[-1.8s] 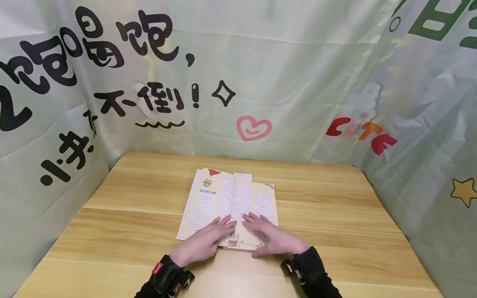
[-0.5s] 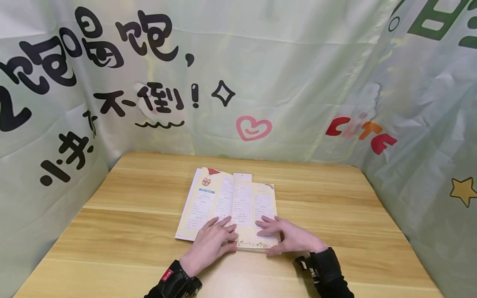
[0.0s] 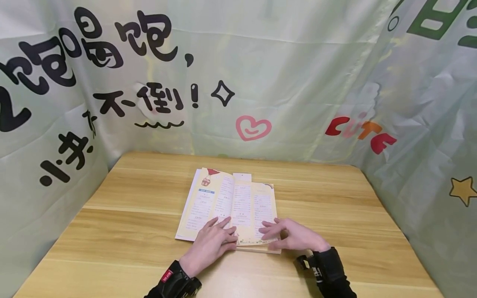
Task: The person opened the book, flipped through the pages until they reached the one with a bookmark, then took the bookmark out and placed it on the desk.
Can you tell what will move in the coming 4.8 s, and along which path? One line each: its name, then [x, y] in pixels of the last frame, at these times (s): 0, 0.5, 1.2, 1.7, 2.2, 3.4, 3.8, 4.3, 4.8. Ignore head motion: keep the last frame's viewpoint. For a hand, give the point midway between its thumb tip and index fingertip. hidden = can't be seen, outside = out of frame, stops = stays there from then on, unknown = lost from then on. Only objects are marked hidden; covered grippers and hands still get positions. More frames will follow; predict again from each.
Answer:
left hand: [241, 247] [241, 247] [240, 250] [240, 245] [243, 230] [232, 213] [214, 202] [203, 200] [200, 206]
right hand: [268, 246] [270, 236] [268, 218] [266, 211] [261, 201] [239, 201] [233, 208] [230, 216] [228, 222]

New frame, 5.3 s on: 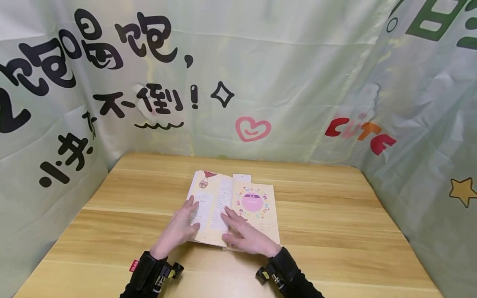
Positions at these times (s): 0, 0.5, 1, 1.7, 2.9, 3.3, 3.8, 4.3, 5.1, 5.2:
left hand: [200, 215] [210, 219] [221, 223] [228, 229] [242, 244] stops

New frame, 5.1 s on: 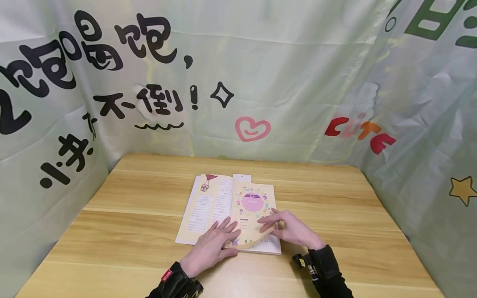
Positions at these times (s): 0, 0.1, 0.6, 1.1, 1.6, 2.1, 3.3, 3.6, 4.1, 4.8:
left hand: [243, 244] [243, 244] [243, 242] [243, 239] [242, 237] [241, 230] [225, 209] [212, 201] [205, 204] [200, 210]
right hand: [269, 232] [269, 230] [268, 220] [263, 213] [259, 210] [255, 201] [236, 201] [233, 206] [228, 216] [225, 222]

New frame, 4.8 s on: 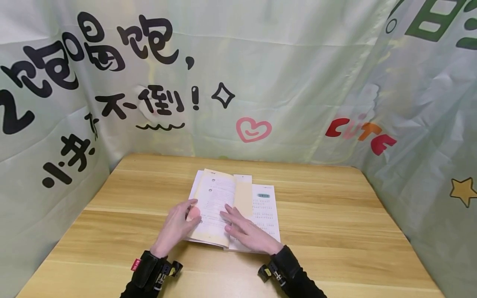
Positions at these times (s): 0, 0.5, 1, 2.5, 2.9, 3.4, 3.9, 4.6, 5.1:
left hand: [201, 210] [209, 214] [219, 216] unknown
right hand: [226, 222] [225, 225] [225, 223] [253, 197] [254, 197] [255, 197] [258, 196] [258, 195] [252, 195]

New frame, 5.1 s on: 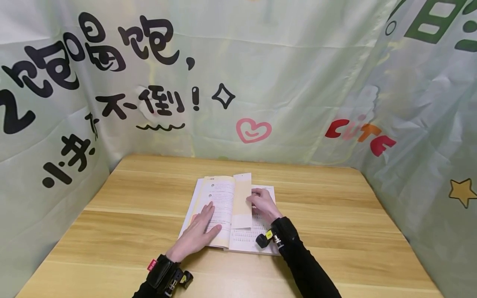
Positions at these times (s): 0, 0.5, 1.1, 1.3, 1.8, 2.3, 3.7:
beige paper bookmark: [242, 200] [241, 200] [244, 200] [247, 200] [258, 201] [273, 200] [289, 202]
right hand: [252, 196] [252, 197] [255, 197] [258, 197] [269, 198] [283, 198] [300, 200]

